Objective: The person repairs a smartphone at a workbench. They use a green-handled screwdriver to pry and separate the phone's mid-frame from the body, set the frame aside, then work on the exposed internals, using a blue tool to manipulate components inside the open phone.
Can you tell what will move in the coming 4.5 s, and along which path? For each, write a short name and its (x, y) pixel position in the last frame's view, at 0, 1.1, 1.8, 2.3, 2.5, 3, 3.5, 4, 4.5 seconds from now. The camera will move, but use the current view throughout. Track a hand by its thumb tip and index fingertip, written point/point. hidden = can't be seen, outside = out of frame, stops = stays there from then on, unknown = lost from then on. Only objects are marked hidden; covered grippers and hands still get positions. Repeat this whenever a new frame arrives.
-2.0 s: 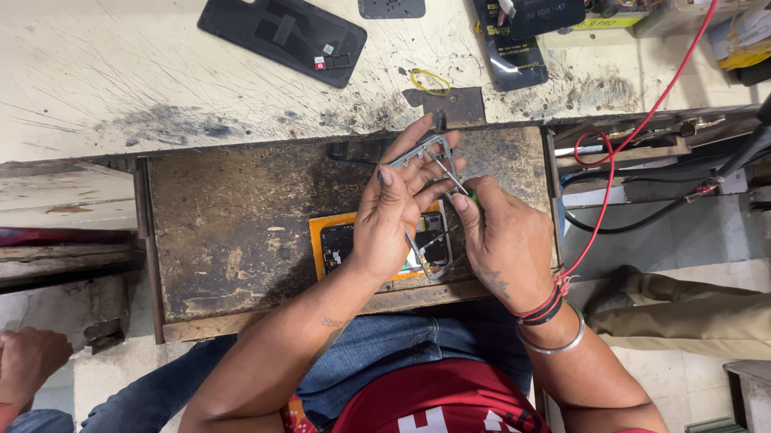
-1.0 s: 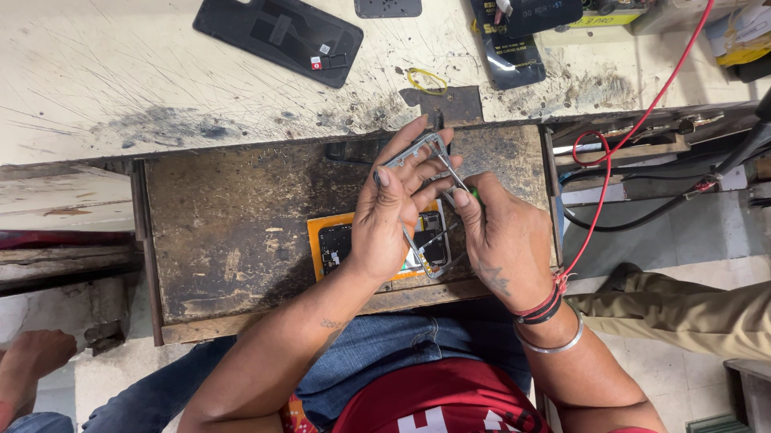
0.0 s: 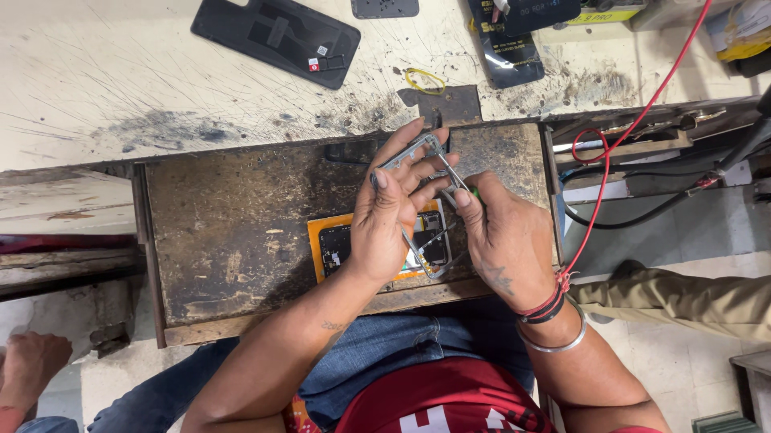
left hand: (378, 175)/(415, 124) (378, 175)/(413, 124) (373, 173)/(413, 123) (372, 172)/(415, 125) (370, 172)/(415, 126) (374, 172)/(415, 121) (372, 169)/(419, 124) (375, 167)/(425, 131) (365, 166)/(415, 121)

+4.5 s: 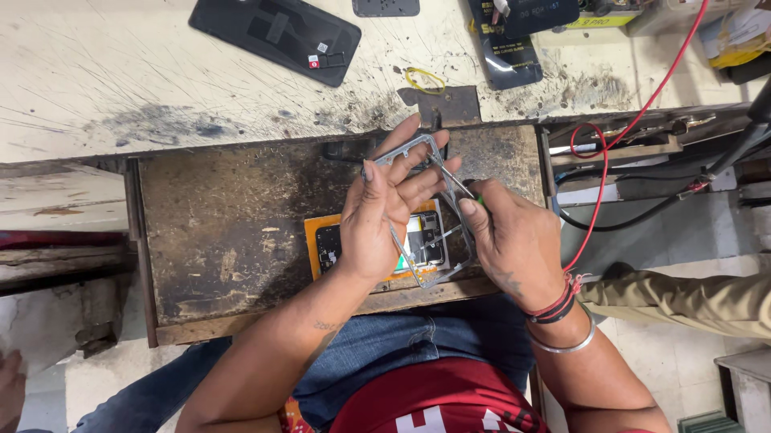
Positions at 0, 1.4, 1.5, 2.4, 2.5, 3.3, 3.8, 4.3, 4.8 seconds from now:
grey phone mid-frame: (420, 208) (416, 210) (416, 209) (415, 209) (414, 209) (419, 215) (423, 249) (447, 129) (380, 163)
green-handled screwdriver tool: (482, 202) (485, 202) (485, 203) (484, 204) (485, 208) (492, 199) (504, 201) (549, 205) (493, 213)
left hand: (363, 164)/(413, 120) (361, 163)/(416, 127) (362, 163)/(415, 127) (359, 161)/(414, 128) (357, 160)/(413, 127) (369, 157)/(426, 135) (420, 176)/(452, 152) (350, 191)/(443, 126) (448, 188)/(466, 148)
right hand: (463, 200)/(475, 192) (463, 199)/(478, 193) (464, 200)/(477, 194) (464, 203)/(476, 195) (464, 208)/(477, 198) (471, 198)/(488, 193) (466, 207)/(474, 179) (524, 170)/(531, 170) (457, 216)/(467, 202)

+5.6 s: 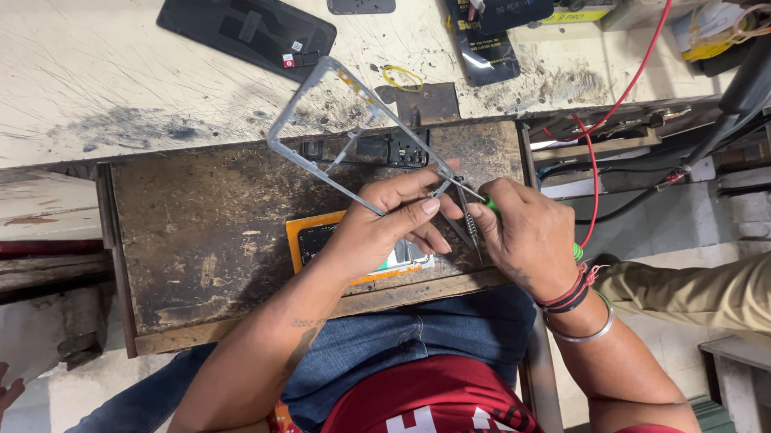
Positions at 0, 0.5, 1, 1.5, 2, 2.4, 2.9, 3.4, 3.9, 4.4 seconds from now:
grey phone mid-frame: (358, 138) (358, 137) (361, 138) (362, 143) (371, 144) (377, 143) (385, 146) (392, 147) (396, 147) (401, 150)
green-handled screwdriver tool: (494, 207) (499, 208) (498, 204) (497, 200) (499, 200) (499, 196) (499, 192) (500, 186) (501, 182) (500, 178)
left hand: (433, 203)/(452, 166) (431, 203)/(453, 169) (432, 206)/(454, 170) (436, 209)/(450, 155) (442, 212)/(453, 155) (444, 217)/(445, 145) (447, 222)/(443, 139) (450, 225)/(450, 145) (452, 228)/(453, 147) (450, 233)/(451, 157)
right hand: (468, 204)/(488, 198) (474, 204)/(493, 199) (472, 201)/(492, 197) (471, 198)/(491, 195) (470, 197)/(489, 190) (469, 194)/(493, 189) (470, 193)/(493, 186) (470, 187)/(497, 184) (469, 182)/(498, 179) (468, 179)/(494, 172)

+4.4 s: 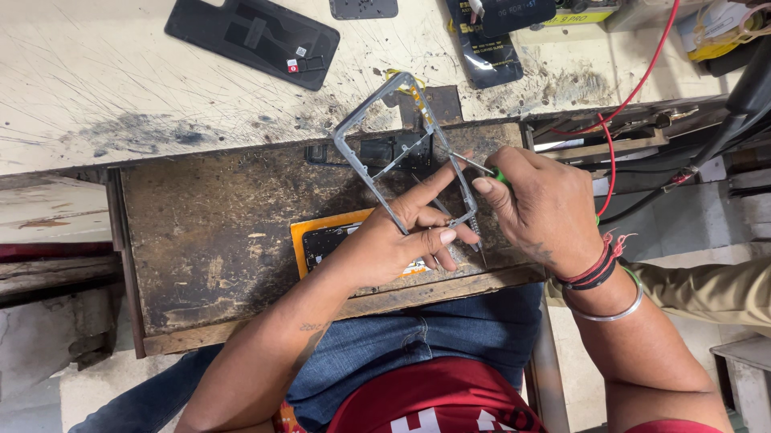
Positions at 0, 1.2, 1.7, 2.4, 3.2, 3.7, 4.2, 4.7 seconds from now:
grey phone mid-frame: (405, 153) (406, 200) (405, 199) (411, 201) (413, 203) stops
green-handled screwdriver tool: (504, 179) (490, 211) (482, 206) (480, 201) (477, 200) (478, 197) (476, 194) (473, 192)
left hand: (454, 235)/(454, 159) (403, 177)/(426, 127) (408, 181)/(424, 141) (418, 187)/(432, 144) (422, 190)/(436, 145) (425, 190)/(439, 147) unknown
right hand: (471, 180)/(498, 174) (453, 222)/(456, 194) (452, 206)/(474, 192) (452, 203)/(471, 188) (449, 200)/(466, 183) (449, 197)/(467, 183) (446, 194)/(469, 183) (444, 191)/(467, 181)

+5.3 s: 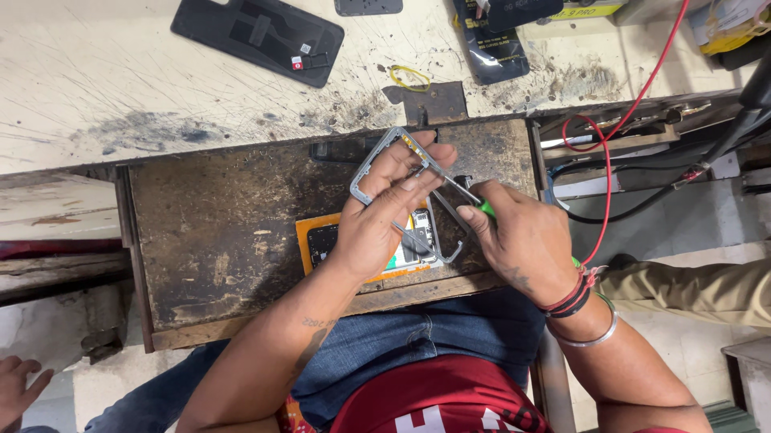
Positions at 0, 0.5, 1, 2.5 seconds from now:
grey phone mid-frame: (410, 196) (405, 195) (405, 196) (418, 209)
left hand: (412, 180)/(428, 137) (404, 176)/(423, 136) (403, 177)/(424, 139) (410, 199)/(446, 160)

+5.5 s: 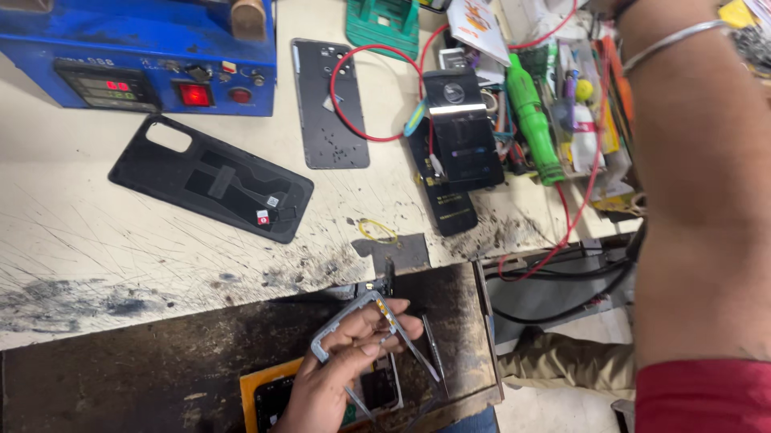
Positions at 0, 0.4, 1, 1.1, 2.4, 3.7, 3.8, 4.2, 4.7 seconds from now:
grey phone mid-frame: (376, 358) (364, 337) (345, 342) (337, 349) (331, 378) stops
left hand: (369, 342)/(397, 307) (349, 316)/(378, 269) (314, 329)/(341, 270) (306, 340)/(332, 282) (264, 400)/(246, 359) outside/(270, 367) outside/(270, 368) outside/(273, 364) outside/(283, 352)

